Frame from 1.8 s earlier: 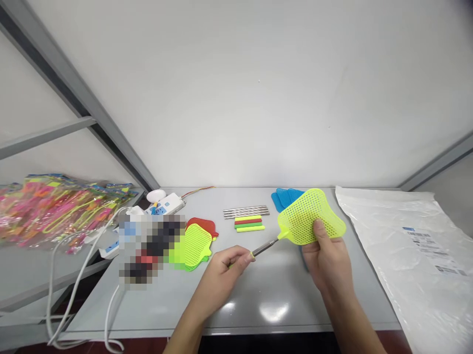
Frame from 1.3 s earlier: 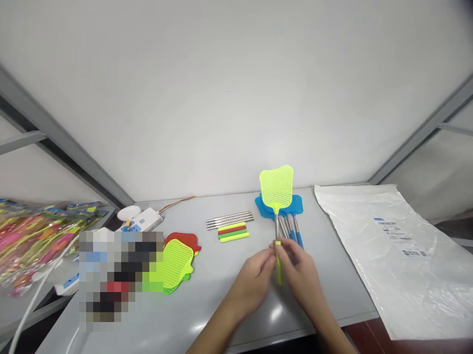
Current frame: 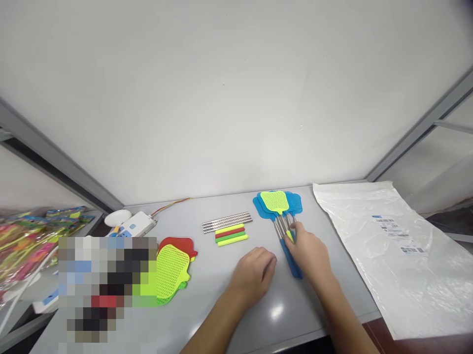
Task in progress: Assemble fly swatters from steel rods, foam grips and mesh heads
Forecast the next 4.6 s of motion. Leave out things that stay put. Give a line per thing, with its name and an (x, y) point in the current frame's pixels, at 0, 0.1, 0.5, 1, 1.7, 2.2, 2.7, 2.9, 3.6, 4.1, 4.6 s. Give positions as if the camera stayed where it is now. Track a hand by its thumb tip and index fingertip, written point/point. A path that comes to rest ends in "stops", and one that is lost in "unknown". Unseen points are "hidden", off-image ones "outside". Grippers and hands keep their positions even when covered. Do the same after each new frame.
assembled yellow fly swatter: (281, 213) (281, 213) (283, 213) (278, 214) (284, 213) (271, 216) stops
yellow foam grip: (233, 240) (233, 240) (233, 240) (233, 240) (233, 240) (233, 240) (233, 240) (234, 247) (224, 277) (231, 278) (233, 282)
telescopic steel rod: hidden hidden hidden hidden hidden hidden hidden (220, 223) (260, 214) (247, 263) (236, 264)
left hand: (273, 261)/(276, 268) (273, 261)/(276, 268) (278, 263)/(281, 269) (300, 266)/(299, 265) (303, 264)/(298, 239) (293, 271)/(288, 248) (230, 276)/(231, 256) (233, 273)/(232, 255) (229, 280)/(227, 275) (231, 284)/(236, 278) (233, 286)/(238, 280)
right hand: (288, 234)/(291, 230) (288, 236)/(292, 232) (298, 252)/(297, 247) (312, 247)/(307, 248) (306, 249)/(302, 249) (307, 252)/(306, 250) (229, 227)/(230, 229) (215, 222)/(216, 224) (255, 205)/(260, 201) (245, 241)/(249, 243) (221, 252)/(224, 251)

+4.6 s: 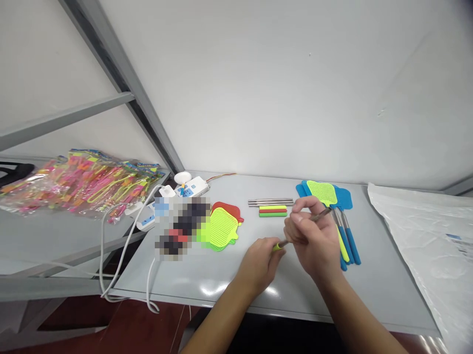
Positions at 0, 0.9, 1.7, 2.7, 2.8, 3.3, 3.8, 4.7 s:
yellow mesh swatter head: (221, 226) (221, 226) (221, 226) (218, 229) (215, 231) (214, 227) (320, 204) (380, 214)
yellow foam grip: (276, 248) hidden hidden (186, 265) hidden hidden hidden hidden
telescopic steel rod: (307, 226) (278, 235) (274, 238) (179, 251) (174, 253) (174, 251) (279, 255) (328, 255)
left hand: (280, 250)/(282, 247) (275, 252)/(283, 249) (273, 253)/(285, 241) (188, 259)/(199, 260) (181, 261)/(194, 263) (179, 261)/(192, 266) (274, 269)/(282, 284) (325, 266)/(335, 283)
right hand: (291, 214)/(294, 213) (261, 225)/(255, 239) (259, 230)/(253, 246) (211, 241)/(219, 208) (210, 245)/(215, 209) (211, 243)/(214, 207) (346, 213)/(312, 185) (425, 231)/(365, 185)

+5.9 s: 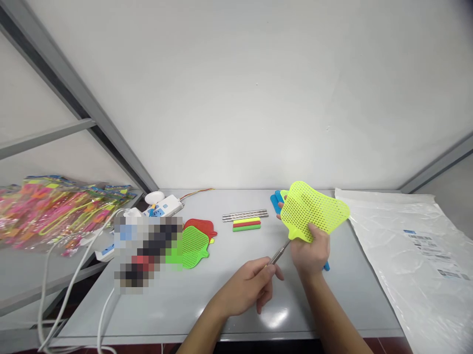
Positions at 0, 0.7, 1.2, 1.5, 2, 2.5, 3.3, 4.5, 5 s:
yellow mesh swatter head: (312, 212) (306, 211) (298, 211) (296, 211) (288, 210) (286, 210) (285, 216) (395, 199) (461, 186)
yellow foam grip: hidden hidden hidden (249, 287) (242, 287) (239, 294) (234, 306) hidden hidden
telescopic steel rod: (279, 254) (275, 248) (271, 249) (270, 251) (264, 252) (263, 247) (260, 258) (310, 238) (333, 240)
left hand: (273, 264)/(280, 280) (268, 260)/(275, 275) (266, 260)/(275, 280) (265, 262)/(274, 285) (256, 262)/(256, 283) (262, 256)/(257, 278) (267, 254)/(267, 271) (273, 261)/(259, 279) (267, 269)/(252, 290)
right hand: (302, 223)/(297, 214) (305, 218)/(296, 221) (298, 217)/(291, 223) (295, 217)/(287, 225) (285, 217)/(278, 232) (280, 216)/(275, 231) (274, 232)/(271, 234) (303, 238)/(294, 244) (374, 214)/(359, 223)

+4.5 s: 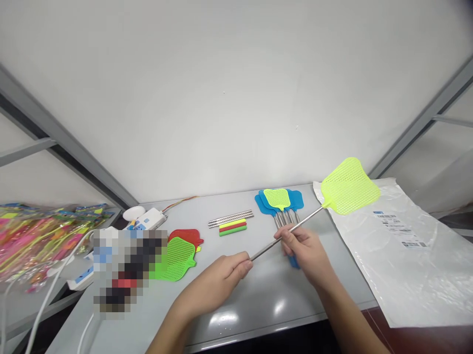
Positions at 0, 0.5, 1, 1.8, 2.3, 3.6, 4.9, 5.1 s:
yellow mesh swatter head: (350, 187) (390, 170) (387, 158) hidden hidden (340, 194) (271, 202) (264, 210)
yellow foam grip: hidden hidden hidden hidden (229, 266) (203, 268) (233, 254) (222, 259)
telescopic steel rod: (287, 232) (304, 231) (306, 219) (322, 209) (318, 216) (269, 234) (242, 240) (233, 245)
left hand: (254, 260)/(243, 280) (249, 268)/(237, 292) (248, 260)/(245, 282) (242, 266)/(237, 280) (223, 263)/(221, 281) (207, 266)/(209, 277) (226, 257)/(231, 274) (220, 256)/(225, 272)
right hand: (280, 233)/(273, 240) (336, 203)/(326, 212) (295, 222)/(289, 233) (303, 214)/(296, 225) (330, 202)/(320, 214) (329, 201)/(313, 200) (277, 211)/(272, 207) (265, 221)/(258, 217)

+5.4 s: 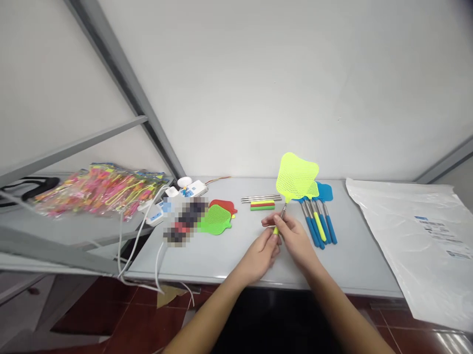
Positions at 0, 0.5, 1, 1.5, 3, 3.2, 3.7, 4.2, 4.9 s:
yellow mesh swatter head: (296, 176) outside (236, 220) (284, 195) (317, 189) stops
yellow foam grip: (276, 232) (352, 296) (303, 283) (327, 256) (314, 229) stops
telescopic steel rod: (282, 213) (400, 266) (281, 267) (314, 236) hidden hidden hidden hidden hidden
telescopic steel rod: hidden hidden hidden hidden (256, 196) (254, 196) (251, 196) (259, 183) (298, 219)
green foam grip: (262, 208) (262, 208) (262, 208) (262, 208) (262, 208) (262, 208) (262, 208) (263, 215) (257, 243)
left hand: (279, 233)/(281, 243) (310, 302)/(316, 293) (252, 246)/(260, 227) (298, 248)/(299, 235) (251, 229)/(258, 226) (249, 231)/(256, 227) (250, 230)/(257, 219) (251, 223)/(253, 219) (261, 243)/(263, 238)
right hand: (276, 215)/(269, 219) (401, 282)/(366, 261) (305, 297)/(296, 291) (335, 265)/(326, 259) (267, 190)/(269, 193) (258, 194)/(259, 195) (254, 196)/(256, 199) (262, 185)/(258, 185) (294, 208)/(296, 211)

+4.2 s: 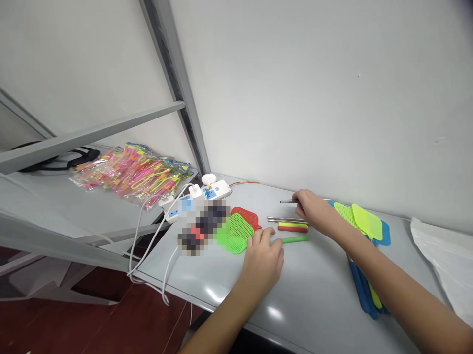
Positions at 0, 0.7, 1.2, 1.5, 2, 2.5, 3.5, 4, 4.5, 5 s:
telescopic steel rod: (297, 202) (432, 343) (353, 333) (319, 301) (310, 269) (345, 237) (213, 262) (224, 239) (282, 198) (321, 249)
green foam grip: (293, 240) (286, 281) (282, 273) (283, 274) (285, 272) (311, 242) (216, 303) (232, 281) (258, 278) (282, 276)
green mesh swatter head: (236, 233) (236, 233) (236, 233) (236, 233) (236, 233) (236, 233) (233, 241) (264, 267) (300, 281) (323, 259)
left hand: (279, 250)/(282, 244) (297, 292)/(299, 285) (287, 288)/(290, 294) (285, 286)/(288, 295) (289, 281)/(290, 290) (326, 247)/(325, 256) (208, 272)/(217, 301) (228, 252)/(241, 269) (288, 209)/(288, 220) (315, 252)/(302, 272)
right hand: (299, 204)/(293, 202) (397, 295)/(408, 309) (330, 288)/(335, 300) (307, 268)/(308, 275) (299, 258)/(288, 252) (373, 173)/(369, 218) (208, 237)/(207, 221) (261, 309)/(253, 296) (295, 306)/(292, 265) unknown

